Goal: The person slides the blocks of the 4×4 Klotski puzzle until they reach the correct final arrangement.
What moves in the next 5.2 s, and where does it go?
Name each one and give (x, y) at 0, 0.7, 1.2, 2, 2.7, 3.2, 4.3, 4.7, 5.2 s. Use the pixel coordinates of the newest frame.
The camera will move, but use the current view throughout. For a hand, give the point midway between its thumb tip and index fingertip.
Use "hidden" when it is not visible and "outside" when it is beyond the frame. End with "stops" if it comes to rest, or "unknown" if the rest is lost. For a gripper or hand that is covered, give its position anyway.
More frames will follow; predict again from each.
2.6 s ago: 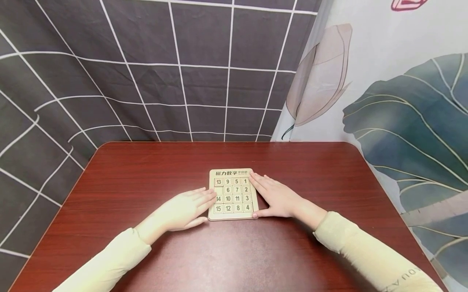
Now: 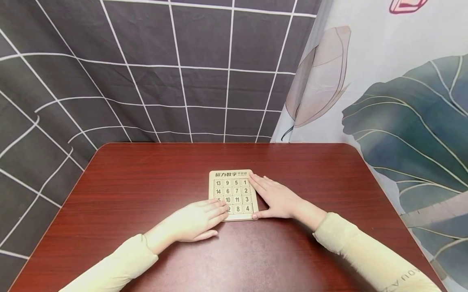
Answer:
wooden tile number 8: (238, 208) (238, 208) (238, 208) (231, 209) hidden hidden hidden hidden (228, 209)
left hand: (225, 224) (218, 224) (224, 222) (227, 222) (239, 221) (241, 222) (244, 213) (245, 222) (242, 204)

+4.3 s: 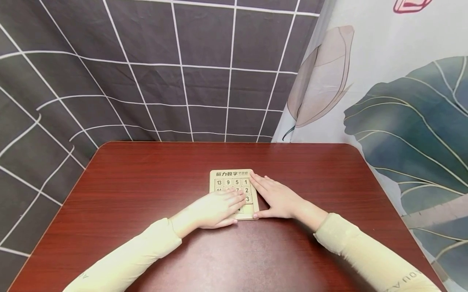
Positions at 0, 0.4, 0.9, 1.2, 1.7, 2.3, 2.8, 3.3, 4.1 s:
wooden tile number 3: (247, 199) (248, 208) stops
left hand: (244, 212) (245, 222) (243, 203) (243, 200) (244, 210) (245, 194) (245, 199) (241, 197) (239, 192)

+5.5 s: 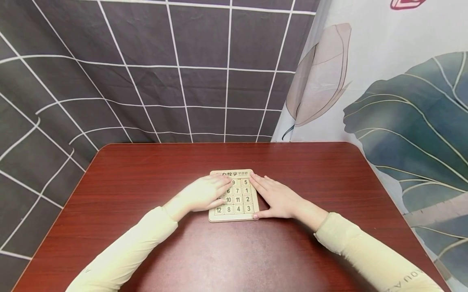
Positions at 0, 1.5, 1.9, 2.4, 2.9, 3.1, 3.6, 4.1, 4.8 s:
left hand: (232, 193) (221, 193) (225, 194) (217, 202) (218, 199) (218, 199) (218, 195) (218, 200) (217, 206)

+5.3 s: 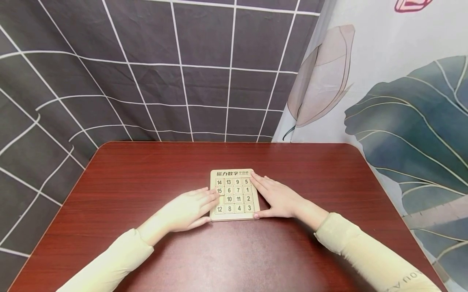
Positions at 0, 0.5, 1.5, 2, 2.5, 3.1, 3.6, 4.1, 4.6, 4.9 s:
wooden tile number 12: (219, 209) (220, 206) (219, 199) (219, 199) (219, 199) (219, 199) (219, 199) hidden hidden hidden
wooden tile number 8: (230, 208) (230, 208) (229, 208) (220, 209) stops
wooden tile number 4: (240, 208) (240, 208) (240, 208) (240, 208) (240, 208) (239, 208) (229, 208) hidden hidden hidden
left hand: (218, 211) (218, 218) (226, 222) (218, 223) (222, 221) (234, 223) (226, 224) (243, 222) (242, 221) (237, 222)

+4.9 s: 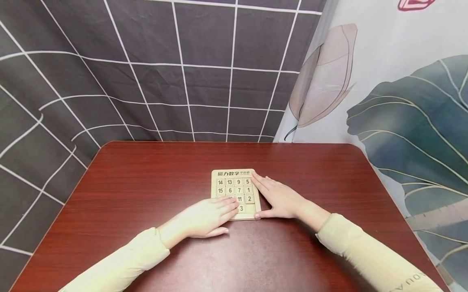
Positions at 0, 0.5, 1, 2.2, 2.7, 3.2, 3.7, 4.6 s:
left hand: (237, 222) (240, 214) (245, 213) (246, 201) (246, 210) (246, 195) (246, 194) (239, 191)

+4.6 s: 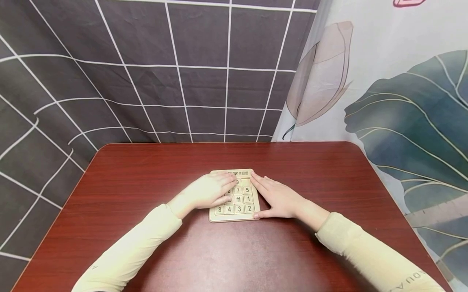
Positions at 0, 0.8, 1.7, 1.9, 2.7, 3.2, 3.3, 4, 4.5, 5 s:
wooden tile number 14: hidden hidden hidden hidden hidden (219, 183) (219, 183) (228, 183) stops
left hand: (237, 191) (244, 193) (225, 191) (225, 193) (232, 193) (218, 193) (218, 193) (225, 194) (218, 202) (218, 195)

